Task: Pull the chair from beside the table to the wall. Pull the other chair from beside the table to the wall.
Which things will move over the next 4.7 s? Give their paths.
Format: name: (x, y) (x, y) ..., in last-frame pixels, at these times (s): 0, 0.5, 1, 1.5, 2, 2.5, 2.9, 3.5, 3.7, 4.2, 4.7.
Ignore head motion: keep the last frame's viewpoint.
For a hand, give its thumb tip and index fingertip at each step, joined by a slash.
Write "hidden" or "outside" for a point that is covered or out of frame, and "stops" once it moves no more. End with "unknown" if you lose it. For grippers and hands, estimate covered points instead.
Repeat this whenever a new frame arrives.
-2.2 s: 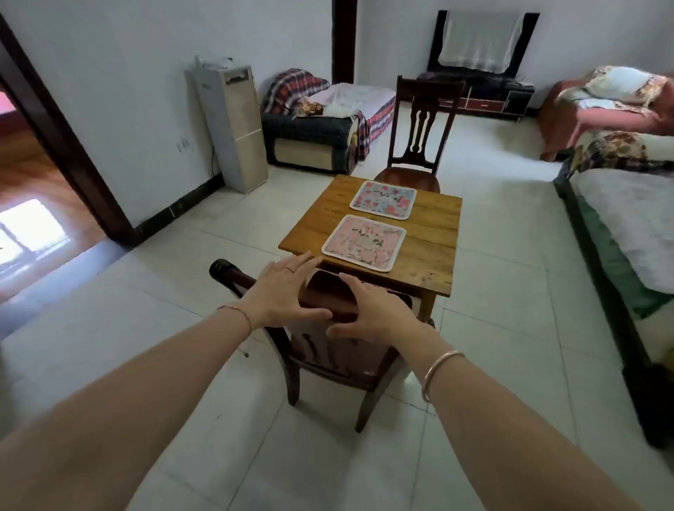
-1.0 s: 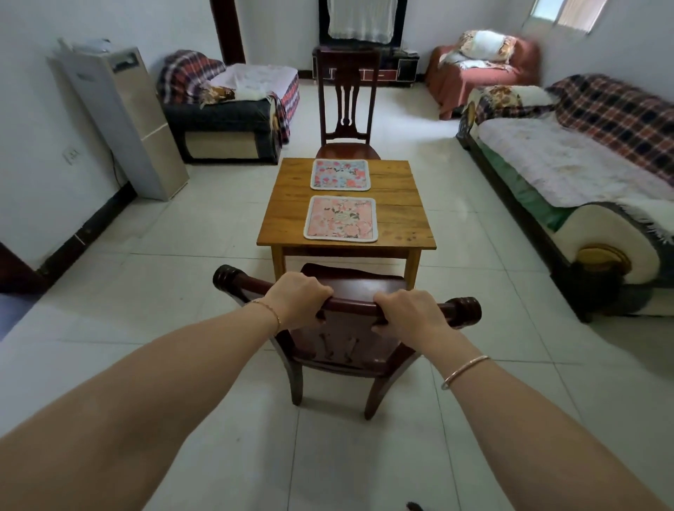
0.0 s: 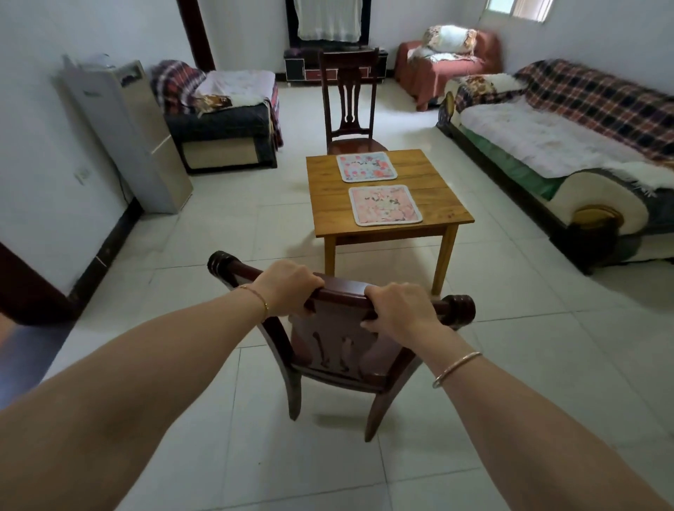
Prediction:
dark wooden chair: (335, 346) (214, 315) (75, 281) (32, 231) outside outside outside outside outside (120, 268) (120, 268)
left hand: (315, 306)/(312, 295) (202, 279)/(199, 267) (75, 250)/(79, 238) (36, 200)/(41, 188) outside/(4, 168) outside outside outside outside outside (100, 92)/(93, 74)
right hand: (360, 320)/(370, 301) (241, 289)/(254, 273) (102, 258)/(119, 244) (52, 204)/(66, 193) outside/(8, 175) outside outside outside outside outside (113, 93)/(126, 67)

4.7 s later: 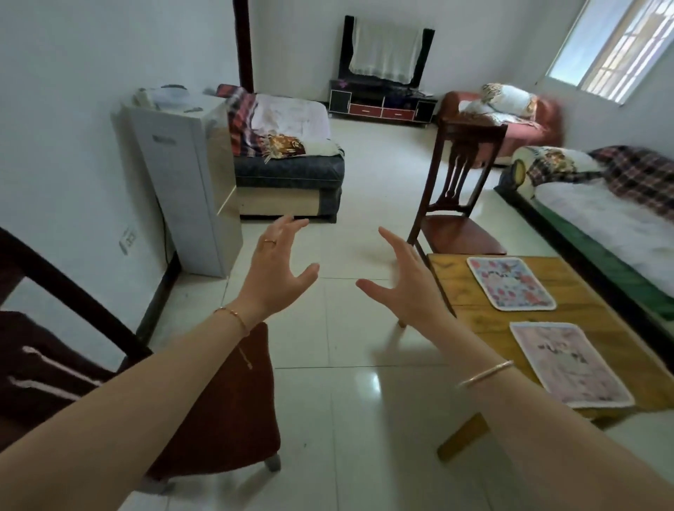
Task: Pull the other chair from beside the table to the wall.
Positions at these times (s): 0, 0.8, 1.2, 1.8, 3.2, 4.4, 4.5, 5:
dark wooden chair: (451, 216) (451, 216) (451, 216) (451, 216) (453, 216) (422, 214) (420, 215) (405, 216)
left hand: (317, 263)/(304, 223) (395, 115)/(393, 95) (424, 89)/(427, 76) (456, 100)/(469, 93) (472, 135)/(481, 135) (431, 124)/(437, 123) (428, 124)/(434, 124) (407, 126)/(411, 123)
right hand: (356, 279)/(380, 227) (422, 125)/(442, 105) (438, 93)/(457, 84) (453, 100)/(472, 101) (459, 134)/(465, 131) (425, 130)/(431, 129) (423, 132)/(429, 129) (406, 135)/(411, 129)

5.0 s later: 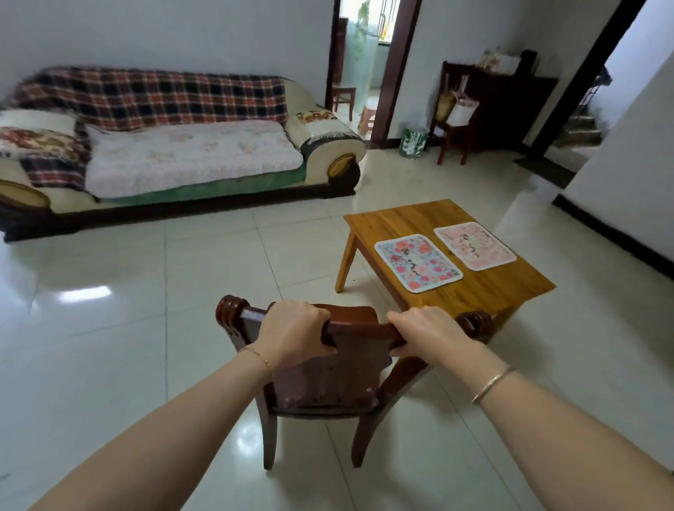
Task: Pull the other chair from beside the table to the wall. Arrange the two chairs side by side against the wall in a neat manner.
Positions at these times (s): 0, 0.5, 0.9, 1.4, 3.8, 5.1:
dark wooden chair: (329, 379) (363, 427) (437, 495) outside outside hidden
left hand: (339, 345)/(320, 334) (421, 441)/(398, 432) outside outside unknown
right hand: (387, 348)/(392, 330) (470, 428)/(474, 406) outside outside outside outside

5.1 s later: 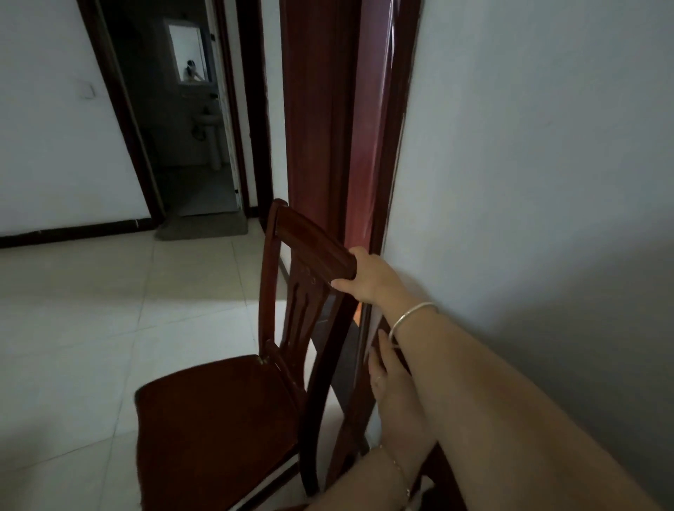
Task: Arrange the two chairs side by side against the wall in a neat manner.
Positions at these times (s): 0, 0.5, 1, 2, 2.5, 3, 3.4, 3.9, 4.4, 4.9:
dark wooden chair: (269, 379) (268, 356) (274, 349) (282, 373) (286, 363) (284, 362) (289, 361) (283, 360) (266, 402) (266, 402)
dark wooden chair: hidden (361, 439) (361, 439) outside (366, 506) (361, 483) (356, 485) outside outside outside
right hand: (330, 283)/(350, 252) (330, 270)/(344, 249) (345, 273)/(349, 266) (365, 331)/(377, 273) (373, 318)/(401, 267) (363, 306)/(387, 261) (353, 304)/(377, 256) (357, 309)/(382, 281) (313, 377)/(329, 323) outside/(232, 445)

